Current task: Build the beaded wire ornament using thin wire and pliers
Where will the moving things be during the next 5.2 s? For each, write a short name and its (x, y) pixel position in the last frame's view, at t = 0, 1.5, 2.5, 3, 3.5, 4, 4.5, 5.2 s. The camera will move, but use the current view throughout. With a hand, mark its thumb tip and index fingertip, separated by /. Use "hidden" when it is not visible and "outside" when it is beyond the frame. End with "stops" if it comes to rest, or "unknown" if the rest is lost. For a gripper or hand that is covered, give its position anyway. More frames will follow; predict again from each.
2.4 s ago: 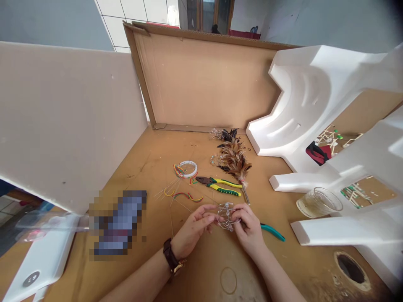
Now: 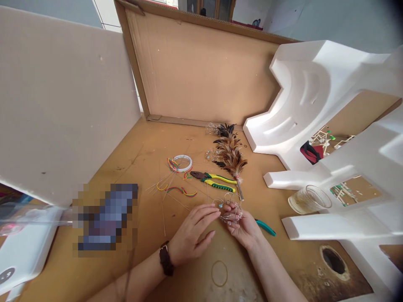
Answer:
left hand: (211, 232)/(222, 215) (210, 232)/(216, 209) (210, 228)/(214, 224) (208, 222)/(216, 211) (209, 224)/(217, 213) (210, 222)/(217, 213) (210, 229)/(223, 222) (211, 233)/(224, 221)

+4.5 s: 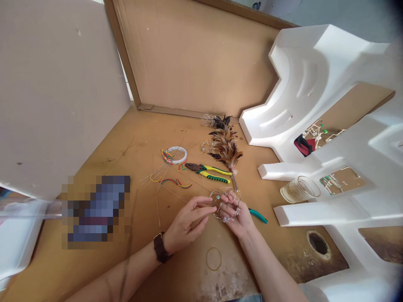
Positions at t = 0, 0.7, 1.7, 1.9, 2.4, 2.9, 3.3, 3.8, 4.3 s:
beaded silver wire ornament: (227, 206) (227, 206) (222, 205) (222, 205) (220, 204) (214, 200) (210, 195) (212, 198) (215, 198)
left hand: (205, 218)/(218, 211) (206, 222)/(219, 210) (207, 217)/(215, 210) (207, 217)/(214, 210) (206, 216)/(212, 206) (205, 209)/(206, 195) (202, 201)/(201, 198) (202, 202)/(202, 198) (203, 208)/(208, 198)
right hand: (228, 198)/(232, 200) (228, 198)/(233, 200) (226, 200)/(229, 197) (225, 200)/(228, 197) (225, 196)/(229, 199) (223, 196)/(220, 194) (226, 197)/(218, 192) (224, 198)/(218, 192) (227, 195)/(221, 190)

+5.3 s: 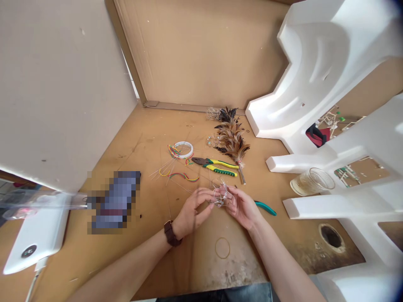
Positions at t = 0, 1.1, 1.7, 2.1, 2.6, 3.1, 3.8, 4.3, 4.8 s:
beaded silver wire ornament: (222, 194) (219, 192) (218, 192) (214, 188) (213, 189) (213, 188) (220, 187) (221, 186) (228, 187)
left hand: (214, 206)/(221, 203) (211, 201)/(213, 191) (210, 199)/(216, 192) (206, 192)/(206, 189) (204, 191)/(205, 187) (204, 191)/(204, 187) (205, 199)/(211, 189) (212, 205)/(216, 189) (217, 218)/(230, 201)
right hand: (229, 188)/(222, 186) (226, 192)/(223, 190) (226, 190)/(222, 192) (230, 190)/(219, 189) (224, 202)/(218, 187) (222, 206)/(217, 192) (221, 201)/(222, 189) (224, 201)/(217, 198) (226, 203)/(223, 201)

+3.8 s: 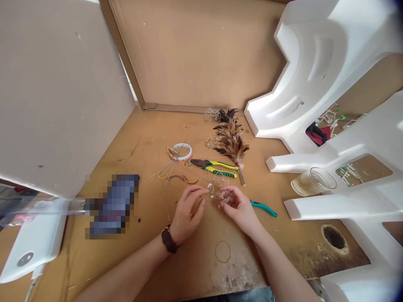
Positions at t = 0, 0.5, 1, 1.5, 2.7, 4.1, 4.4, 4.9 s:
beaded silver wire ornament: (219, 190) (220, 188) (227, 189) (236, 190) (239, 182) (260, 181) (253, 185) (263, 176)
wire ornament with blue beads: (210, 142) (210, 142) (210, 142) (210, 142) (218, 139) (228, 158) (228, 185) (225, 183)
left hand: (204, 201)/(209, 192) (211, 208)/(215, 192) (216, 221)/(229, 204) (219, 232)/(235, 213) (219, 144)/(220, 131) (225, 157)/(222, 153) (223, 182)/(221, 179) (217, 177)/(215, 174)
right hand: (221, 203)/(222, 191) (223, 204)/(217, 201) (225, 206)/(222, 204) (226, 205)/(225, 199) (246, 187)/(242, 195) (258, 191)/(254, 192) (248, 194)/(244, 193) (246, 192)/(252, 178)

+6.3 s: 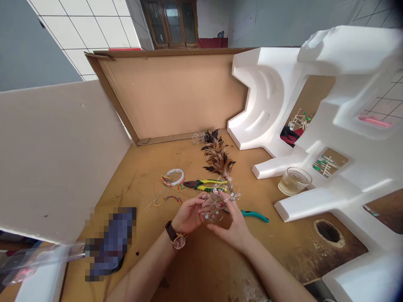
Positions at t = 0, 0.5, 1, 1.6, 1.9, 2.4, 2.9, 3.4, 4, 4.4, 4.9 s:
beaded silver wire ornament: (228, 195) (229, 191) (230, 190) (212, 209) (211, 210) (212, 211) (212, 215) (207, 217) (203, 212) (201, 214) (198, 217)
wire ornament with blue beads: (213, 209) (215, 206) (200, 202) (193, 224) (187, 214) (175, 211) (177, 215) (178, 219) (178, 225) (176, 225) (185, 231)
left hand: (206, 202)/(203, 199) (209, 201)/(208, 198) (200, 198)/(201, 196) (197, 215)/(206, 212) (197, 212)/(201, 211) (208, 217)/(210, 221) (208, 216)/(209, 219) (174, 204)/(178, 206) (174, 220)/(175, 226) (175, 232)/(175, 234) (185, 234)/(187, 241)
right hand: (211, 228)/(218, 193) (221, 211)/(221, 191) (242, 190)/(228, 197) (217, 211)/(214, 200) (218, 209)/(213, 202) (218, 206)/(217, 198) (215, 215)/(211, 212) (219, 213)/(214, 208) (214, 210)/(214, 210) (213, 214)/(214, 211) (201, 227)/(200, 230)

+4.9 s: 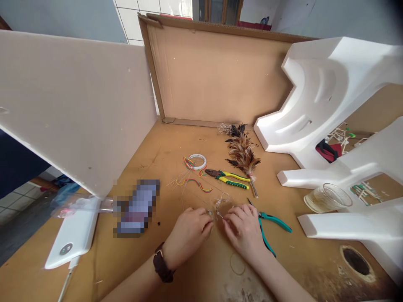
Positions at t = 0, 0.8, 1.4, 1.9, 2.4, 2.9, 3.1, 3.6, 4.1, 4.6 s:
beaded silver wire ornament: (224, 208) (226, 211) (227, 212) (227, 210) (225, 211) (218, 210) (217, 209) (218, 211) (208, 209) (212, 210)
wire ornament with blue beads: (208, 217) (216, 220) (212, 229) (212, 234) (212, 240) (215, 244) (214, 245) (217, 245) (220, 239) (224, 240)
thin silver wire strand: hidden hidden hidden hidden hidden hidden hidden hidden (191, 179) (213, 180)
left hand: (210, 221)/(210, 228) (218, 227)/(224, 230) (207, 219)/(217, 217) (213, 222)/(218, 216) (214, 223)/(217, 226) (216, 226)/(215, 230) (217, 227)/(215, 231) (218, 224)/(219, 228) stops
right hand: (227, 219)/(224, 222) (224, 226)/(221, 226) (228, 225)/(226, 227) (225, 225)/(222, 225) (225, 226)/(217, 222) (225, 226)/(218, 223) (224, 228)/(218, 224) (211, 187)/(209, 188) (195, 178)/(197, 177) (219, 177)/(220, 179)

